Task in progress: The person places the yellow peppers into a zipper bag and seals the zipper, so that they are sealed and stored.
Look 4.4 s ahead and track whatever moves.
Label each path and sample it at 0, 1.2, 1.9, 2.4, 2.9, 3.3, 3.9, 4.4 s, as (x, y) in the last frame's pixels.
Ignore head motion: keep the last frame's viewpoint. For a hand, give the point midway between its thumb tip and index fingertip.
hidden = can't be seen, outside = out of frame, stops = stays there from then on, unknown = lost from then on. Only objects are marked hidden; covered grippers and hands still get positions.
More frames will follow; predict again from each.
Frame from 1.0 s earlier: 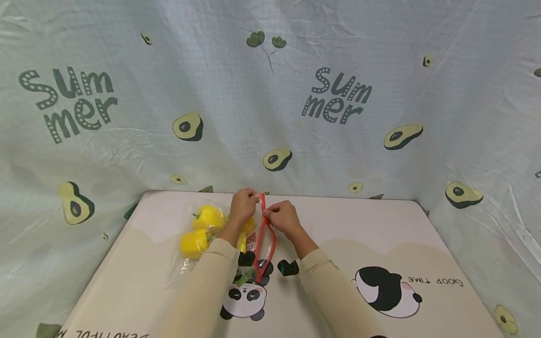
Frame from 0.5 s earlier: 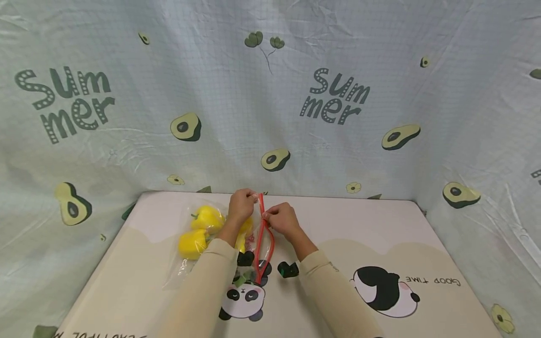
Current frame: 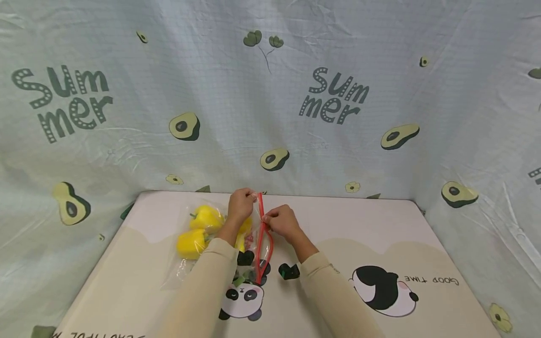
right hand: (259, 219) (258, 229) (259, 238) (259, 243) (259, 249) (260, 253) (259, 262) (263, 269)

